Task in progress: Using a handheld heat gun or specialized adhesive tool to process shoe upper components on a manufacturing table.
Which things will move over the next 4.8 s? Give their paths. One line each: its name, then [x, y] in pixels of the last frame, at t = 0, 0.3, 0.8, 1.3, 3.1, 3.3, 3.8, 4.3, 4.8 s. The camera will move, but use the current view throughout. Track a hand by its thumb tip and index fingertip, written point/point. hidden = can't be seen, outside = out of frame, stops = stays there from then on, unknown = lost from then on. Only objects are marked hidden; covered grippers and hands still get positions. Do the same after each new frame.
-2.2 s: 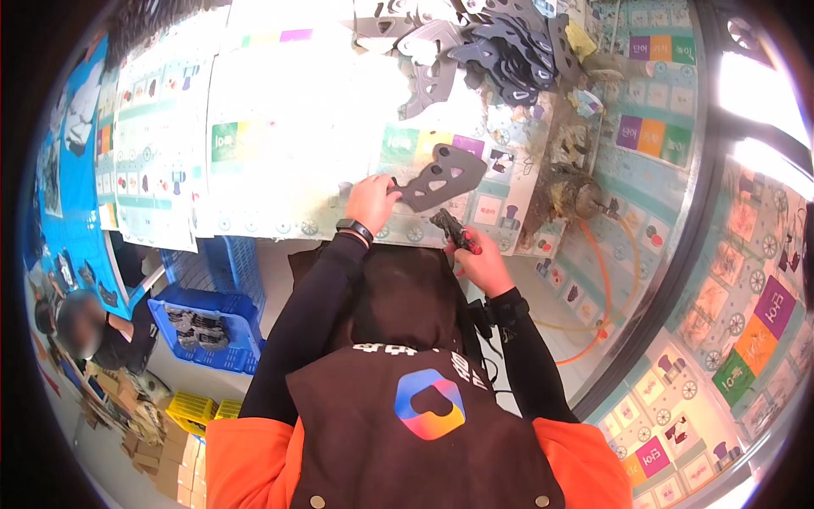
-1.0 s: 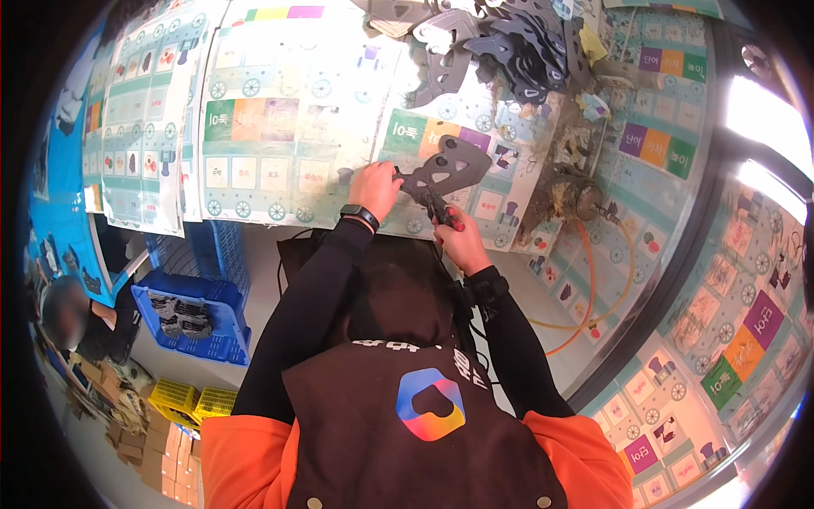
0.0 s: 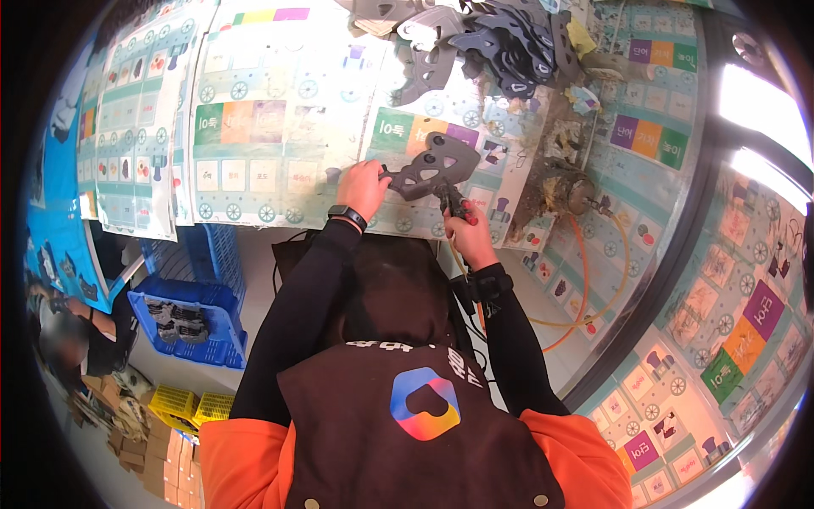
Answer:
black and red adhesive spray gun: [455, 202] [462, 198] [476, 191] [484, 183] [452, 202] [447, 199] [436, 208] [510, 193] [496, 201]
dark gray shoe upper cutout: [435, 167] [436, 167] [436, 167] [436, 166] hidden hidden [424, 165] [194, 106] [136, 141]
right hand: [449, 222]/[448, 215] [457, 218]/[456, 211] [468, 212]/[468, 203] [475, 202]/[474, 193] [448, 222]/[444, 215] [444, 220]/[441, 213] [431, 228]/[428, 217] [508, 214]/[501, 192] [490, 227]/[487, 204]

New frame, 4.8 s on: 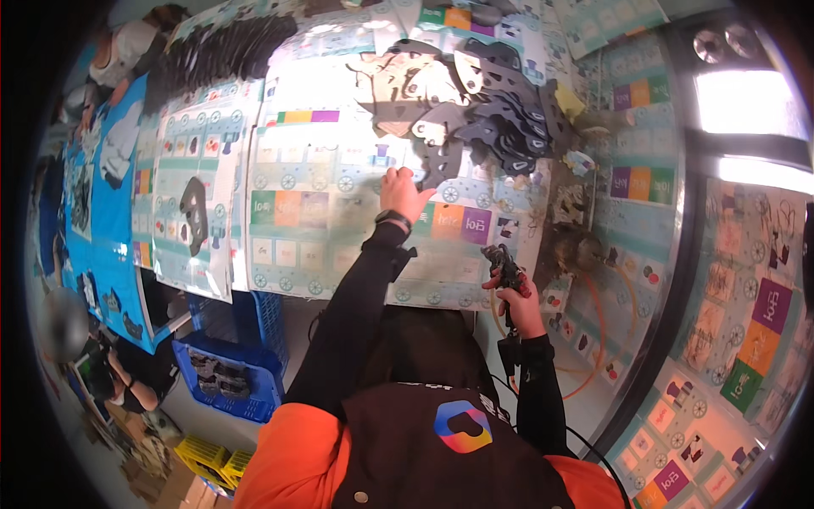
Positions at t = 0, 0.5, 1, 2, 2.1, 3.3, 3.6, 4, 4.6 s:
black and red adhesive spray gun: [505, 268] [495, 286] [458, 280] [462, 271] [464, 269] [489, 246] [482, 246] [479, 253] [465, 261]
dark gray shoe upper cutout: [438, 162] [447, 232] stops
left hand: [430, 191]/[410, 175] [404, 258]/[400, 254] [412, 258]/[403, 257] stops
right hand: [502, 291]/[498, 272] [495, 310]/[490, 293] [460, 300]/[455, 291] [460, 289]/[458, 284] [461, 288]/[460, 283] [485, 267]/[482, 259] [480, 264]/[476, 255] [477, 274]/[475, 267] [463, 277]/[459, 267]

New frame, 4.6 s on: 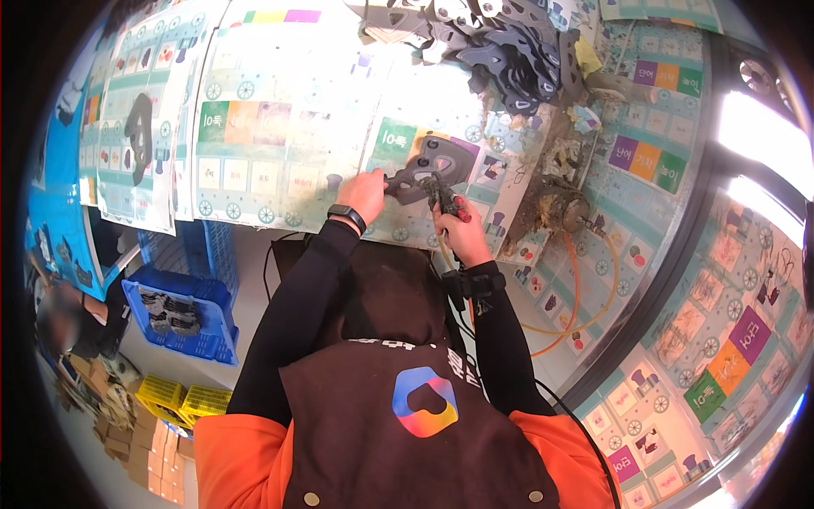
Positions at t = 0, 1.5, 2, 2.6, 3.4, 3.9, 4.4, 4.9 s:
black and red adhesive spray gun: [446, 201] [506, 196] [520, 241] [502, 239] [495, 234] [480, 236] [488, 238] [494, 236]
dark gray shoe upper cutout: [432, 168] [368, 164] [130, 152] [140, 134] stops
dark gray shoe upper cutout: hidden hidden hidden hidden [413, 34] [415, 29] [357, 82] [402, 149]
left hand: [384, 185]/[376, 185] [334, 190]/[332, 183] [98, 193]/[107, 187] [267, 179]/[253, 162] [388, 13]/[381, 24] [401, 27]/[392, 28] [353, 110]/[350, 108] [367, 147]/[350, 121]
right hand: [441, 218]/[438, 206] [503, 221]/[502, 197] [513, 258]/[516, 236] [491, 263]/[493, 246] [486, 251]/[492, 243] [472, 253]/[480, 243] [485, 252]/[489, 244] [487, 257]/[491, 247]

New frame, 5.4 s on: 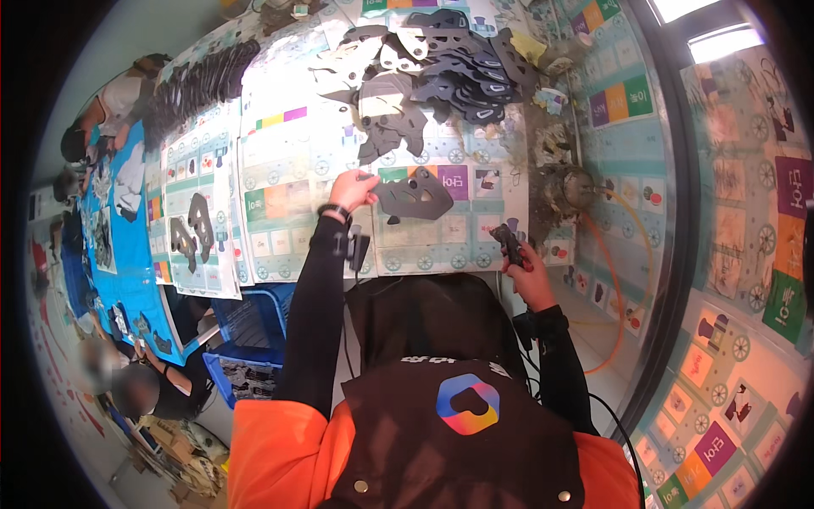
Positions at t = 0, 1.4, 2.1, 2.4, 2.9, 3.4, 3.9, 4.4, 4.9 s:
black and red adhesive spray gun: [510, 243] [434, 247] [434, 248] [448, 244] [458, 233] [470, 222] [471, 215] [462, 220] [456, 225]
dark gray shoe upper cutout: [413, 196] hidden [426, 210] stops
right hand: [509, 265]/[509, 253] [439, 263]/[436, 258] [440, 263]/[436, 259] [452, 260]/[448, 255] [460, 252]/[457, 245] [470, 242]/[468, 234] [469, 234]/[467, 226] [462, 240]/[459, 233] [455, 243]/[452, 234]

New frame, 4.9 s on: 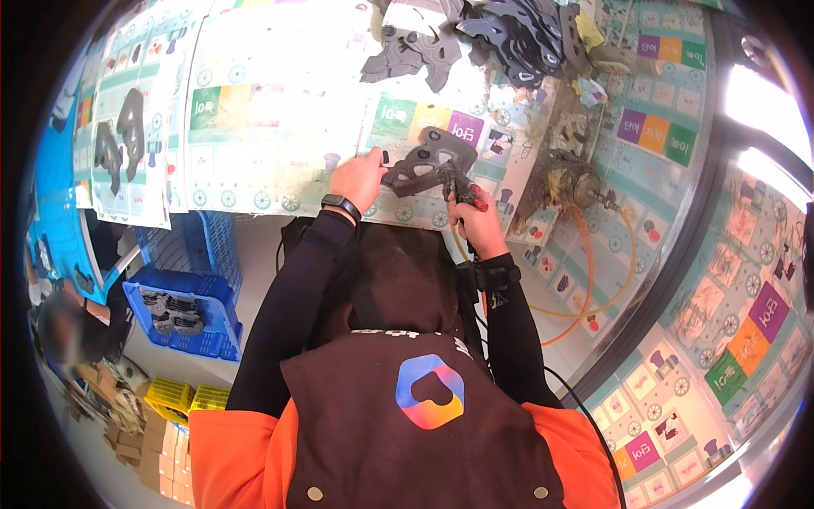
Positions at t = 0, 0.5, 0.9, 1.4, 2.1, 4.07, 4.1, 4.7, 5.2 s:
black and red adhesive spray gun: [460, 187] [444, 192] [439, 192] [424, 198] [487, 185] [487, 212] [485, 213] [439, 205] [428, 195]
dark gray shoe upper cutout: [431, 160] [432, 160] [433, 161] [424, 157] [119, 66] stops
dark gray shoe upper cutout: [426, 56] [426, 56] [426, 56] [426, 56] [426, 56] [423, 117] [423, 118] [434, 155] [434, 153]
left hand: [385, 168]/[376, 163] [384, 168]/[376, 163] [385, 169]/[378, 163] [380, 167]/[371, 163] [205, 92]/[192, 99] [384, 150]/[376, 142] [383, 147]/[375, 145] [388, 167]/[377, 163] [388, 166]/[376, 162]
right hand: [455, 207]/[453, 195] [443, 216]/[439, 205] [439, 215]/[434, 206] [426, 220]/[422, 211] [485, 209]/[478, 188] [486, 239]/[480, 218] [485, 239]/[480, 218] [441, 230]/[435, 218] [429, 217]/[425, 207]

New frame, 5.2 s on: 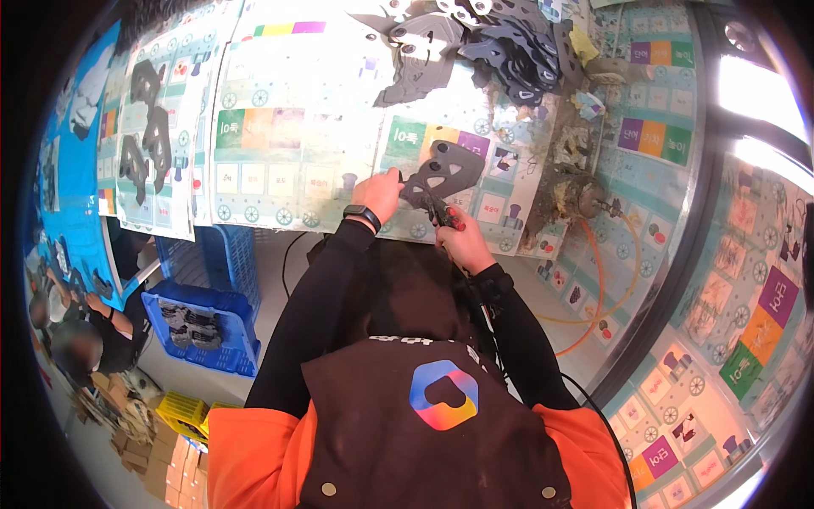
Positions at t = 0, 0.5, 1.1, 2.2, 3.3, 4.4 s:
black and red adhesive spray gun: [440, 211] [441, 211] [463, 206] [495, 188] [470, 193] [448, 203]
right hand: [441, 233]/[438, 223] [441, 233]/[438, 224] [459, 229]/[458, 219] [488, 208]/[485, 199] [468, 216]/[465, 205] [446, 223]/[443, 212]

